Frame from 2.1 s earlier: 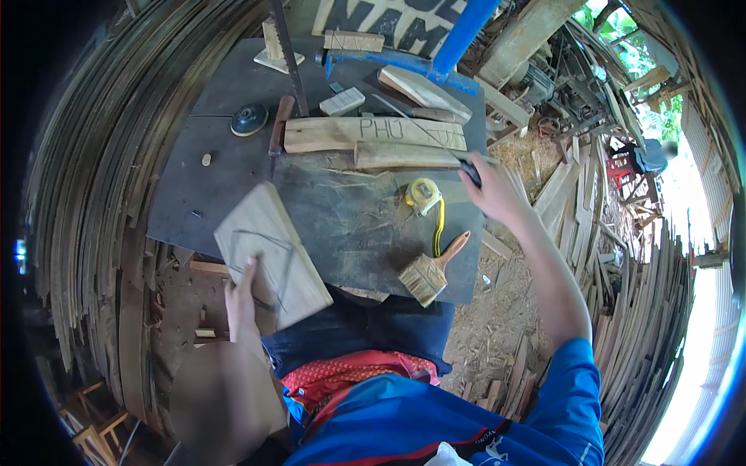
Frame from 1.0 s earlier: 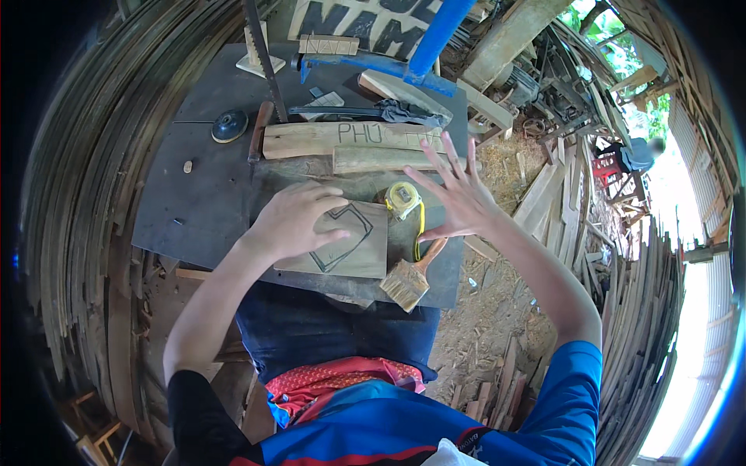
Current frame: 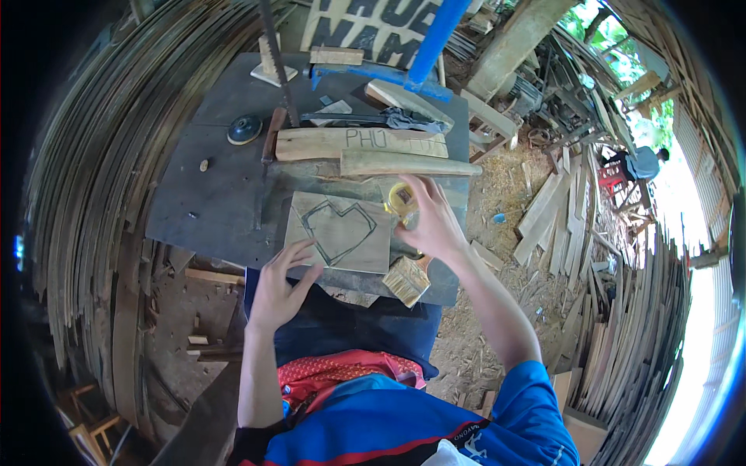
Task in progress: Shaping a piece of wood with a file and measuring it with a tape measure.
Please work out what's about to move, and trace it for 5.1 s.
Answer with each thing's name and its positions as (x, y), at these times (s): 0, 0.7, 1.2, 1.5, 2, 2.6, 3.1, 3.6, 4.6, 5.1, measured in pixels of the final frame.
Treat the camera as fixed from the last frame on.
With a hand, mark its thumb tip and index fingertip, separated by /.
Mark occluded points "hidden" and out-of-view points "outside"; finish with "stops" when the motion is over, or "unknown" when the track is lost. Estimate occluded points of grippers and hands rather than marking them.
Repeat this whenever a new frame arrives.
yellow tape measure: (402, 199) (321, 248) (311, 256) (304, 244) (303, 245) (313, 249) (303, 238) (301, 257) (397, 282) (425, 272)
paintbrush with orange handle: (411, 276) (419, 272) (402, 250) (329, 298) (354, 242) (334, 296) (434, 201) (425, 198) stops
left hand: (319, 265)/(313, 236) (278, 229)/(334, 224) (276, 231)/(326, 234) (268, 224)/(319, 230) (273, 227)/(307, 219) (299, 229)/(336, 247) (301, 237)/(302, 229) (302, 248)/(298, 231) (292, 262)/(294, 263) (280, 253)/(275, 251)
right hand: (398, 228)/(398, 177) (448, 265)/(436, 246) (438, 273)/(428, 249) (372, 307)/(349, 292) (385, 256)/(376, 243) (386, 293)/(371, 274) (450, 235)/(452, 223) (408, 236)/(424, 205) (387, 295)/(386, 267) (418, 284)/(417, 264)

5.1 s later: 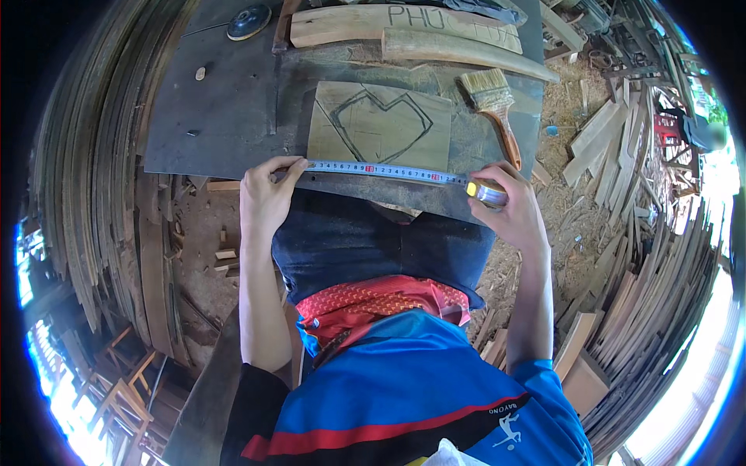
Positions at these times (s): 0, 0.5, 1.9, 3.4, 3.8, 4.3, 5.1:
yellow tape measure: (487, 193) (467, 196) (462, 185) (464, 189) (465, 185) (465, 184) (480, 143)
right hand: (474, 203)/(475, 178) (452, 202)/(457, 183) (451, 194)/(458, 175) (448, 196)/(455, 181) (449, 199)/(455, 183) (448, 199)/(456, 183) (467, 156)/(480, 131)

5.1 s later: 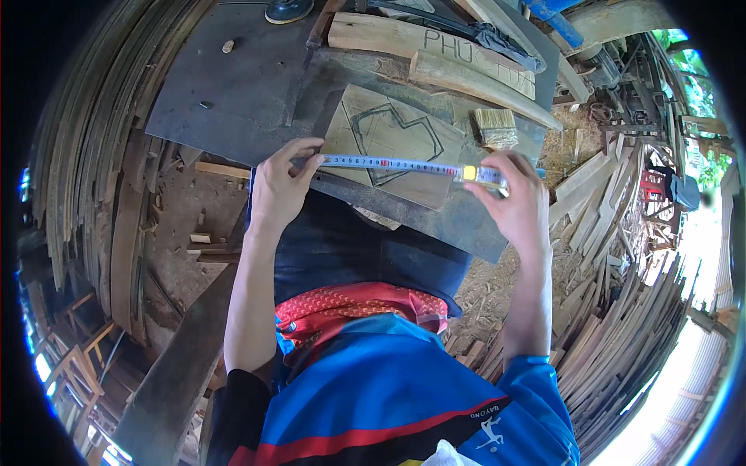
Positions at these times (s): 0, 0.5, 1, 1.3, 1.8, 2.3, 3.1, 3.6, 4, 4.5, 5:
yellow tape measure: (485, 176) (418, 73) (360, 66) (300, 104) (296, 118) (385, 59) (361, 63) (360, 63) (359, 64) (355, 63) (351, 64)
left hand: (323, 155)/(317, 147) (314, 167)/(306, 164) (315, 176)/(305, 180) (313, 168)/(306, 171) (316, 169)/(306, 171) (321, 171)/(310, 171) (322, 168)/(310, 173) (320, 170)/(308, 175) (320, 170)/(308, 175) (317, 168)/(306, 175) (314, 166)/(303, 174)
right hand: (470, 185)/(487, 165) (421, 85)/(417, 58) (358, 83)/(347, 55) (328, 105)/(338, 75) (301, 141)/(288, 102) (371, 72)/(386, 33) (351, 85)/(367, 41) unknown

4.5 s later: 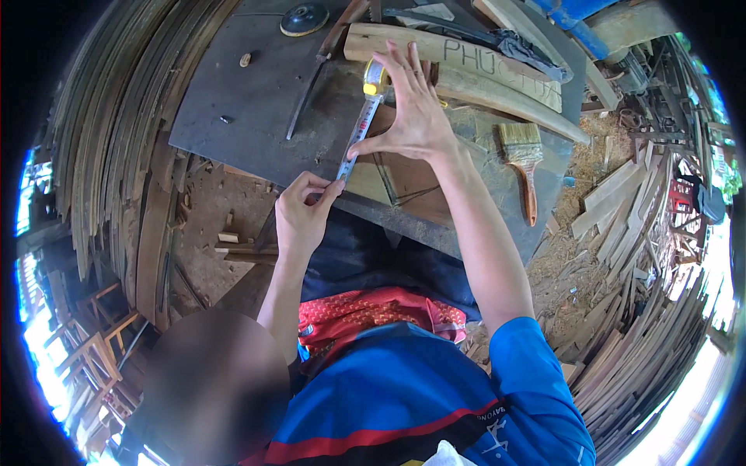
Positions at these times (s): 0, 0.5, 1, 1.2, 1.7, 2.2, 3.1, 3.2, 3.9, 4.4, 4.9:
yellow tape measure: (374, 77) (372, 76) (379, 76) (382, 82) (408, 93) (514, 179) (499, 165) (502, 169) stops
left hand: (339, 182)/(328, 188) (336, 180)/(325, 187) (342, 183)/(332, 178) (349, 186)/(334, 182) (331, 175)/(324, 166) (373, 107)/(369, 97) (358, 116)/(358, 103) (359, 115)/(360, 101) (367, 108)/(365, 103) (366, 113)/(365, 108) (369, 105)/(366, 100)

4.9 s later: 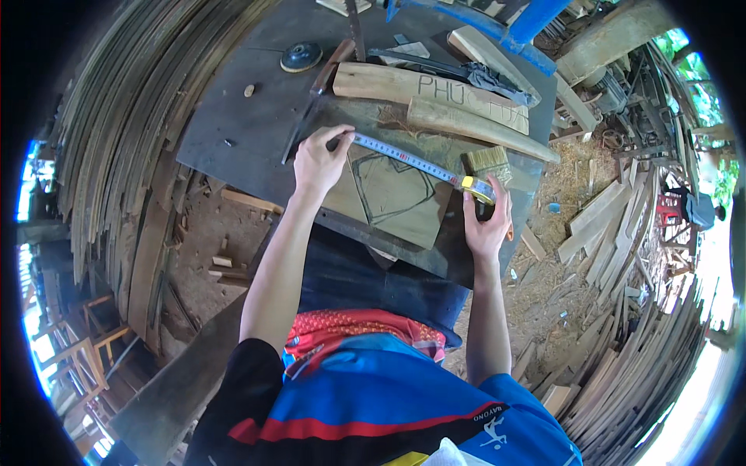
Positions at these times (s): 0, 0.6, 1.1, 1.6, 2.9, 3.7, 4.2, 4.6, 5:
yellow tape measure: (478, 188) (479, 184) (482, 193) (477, 155) (466, 152) (466, 157) (468, 160) (502, 198) (496, 180)
left hand: (352, 134)/(350, 130) (348, 132)/(345, 121) (348, 153)/(345, 150) (417, 283)/(406, 280) (429, 251)/(409, 248) (429, 247)/(417, 240) (428, 248)/(415, 244) (356, 231)/(351, 222) (300, 202)/(297, 198)
right hand: (466, 194)/(489, 175) (458, 192)/(493, 171) (465, 195)/(490, 184) (472, 172)/(469, 132) (458, 166)/(455, 130) (449, 164)/(450, 142) (453, 166)/(458, 141) (480, 192)/(506, 168) (479, 175)/(505, 159)

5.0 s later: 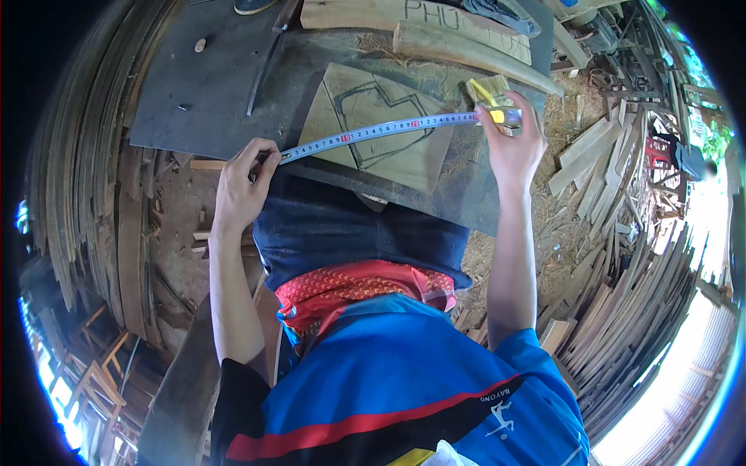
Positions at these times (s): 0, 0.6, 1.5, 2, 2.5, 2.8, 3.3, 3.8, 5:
yellow tape measure: (505, 115) (482, 107) (481, 113) (485, 113) (482, 113) (486, 110) (487, 110) (486, 110) (457, 205)
left hand: (277, 156)/(274, 152) (303, 150)/(296, 146) (292, 160)/(287, 144) (298, 162)/(290, 145) (298, 160)/(289, 145) (302, 158)/(294, 143) (301, 157)/(294, 142) (300, 156)/(295, 137) (294, 154)/(299, 136)
right hand: (481, 109)/(510, 93) (471, 115)/(494, 84) (464, 122)/(502, 91) (467, 122)/(503, 91) (467, 122)/(501, 92) (471, 120)/(504, 91) (470, 118)/(502, 90) (469, 117)/(501, 90) (434, 206)/(454, 183)

